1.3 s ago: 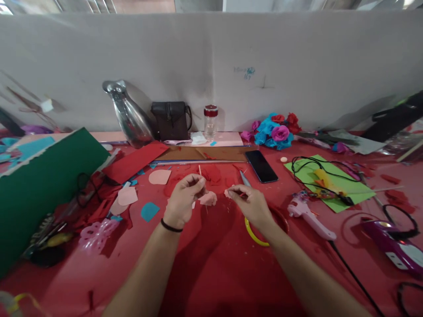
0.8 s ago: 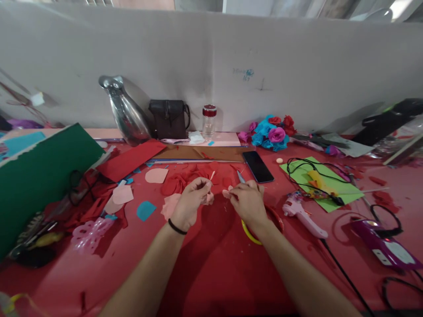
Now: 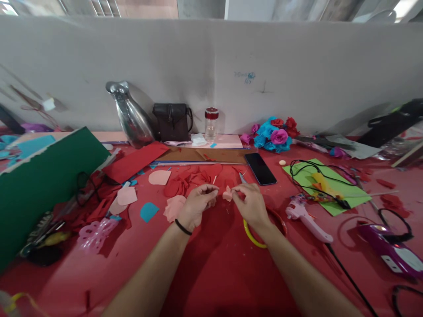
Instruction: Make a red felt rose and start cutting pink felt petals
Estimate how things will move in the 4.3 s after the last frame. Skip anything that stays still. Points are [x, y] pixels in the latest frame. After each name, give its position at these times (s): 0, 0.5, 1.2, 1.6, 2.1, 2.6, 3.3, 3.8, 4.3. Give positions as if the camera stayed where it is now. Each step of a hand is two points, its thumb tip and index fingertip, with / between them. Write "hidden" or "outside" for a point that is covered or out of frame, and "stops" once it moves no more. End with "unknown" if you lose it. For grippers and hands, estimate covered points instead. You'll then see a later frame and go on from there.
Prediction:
small pink felt petal: [228, 191] [225, 190] [227, 192] [227, 191] [238, 181] [225, 189] [220, 224] stops
pink hot glue gun: [306, 217] [306, 217] [306, 217] [306, 217] [306, 217] [306, 217] [302, 212] [259, 248] [249, 240]
left hand: [222, 192]/[219, 192] [225, 195]/[222, 193] [225, 198]/[225, 195] [228, 196]/[226, 191] [225, 196]/[225, 194] [226, 191]/[225, 195] [221, 227]/[217, 225] [219, 226]/[216, 223] [223, 229]/[218, 224]
right hand: [232, 191]/[229, 196] [229, 193]/[227, 196] [230, 190]/[230, 194] [231, 191]/[230, 192] [238, 183]/[238, 184] [227, 192]/[227, 193] [302, 220]/[307, 207] [256, 258]/[250, 250] [246, 251]/[245, 250]

